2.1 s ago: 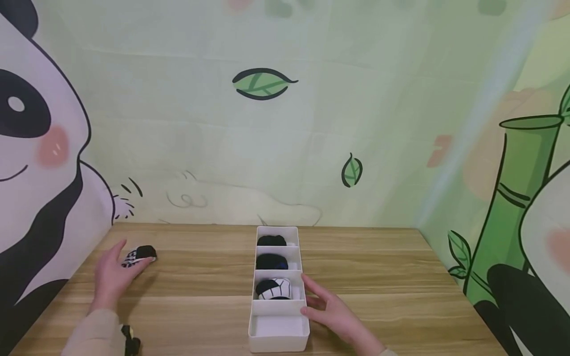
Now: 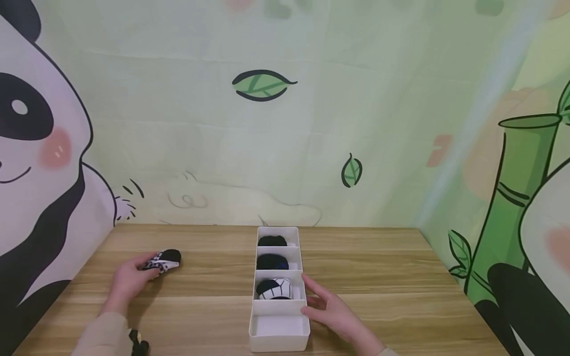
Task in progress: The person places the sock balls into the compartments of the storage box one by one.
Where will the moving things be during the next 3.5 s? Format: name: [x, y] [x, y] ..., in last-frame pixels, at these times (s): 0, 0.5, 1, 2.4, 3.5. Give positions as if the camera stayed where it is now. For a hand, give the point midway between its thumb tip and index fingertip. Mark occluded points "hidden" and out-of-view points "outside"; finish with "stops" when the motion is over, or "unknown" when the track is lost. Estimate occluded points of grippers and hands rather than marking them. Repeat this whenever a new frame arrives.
black and white patterned sock ball: [163, 261] [182, 255] [208, 258] [276, 303] [280, 323]
left hand: [166, 254] [182, 248] [205, 251] [268, 291] [274, 305]

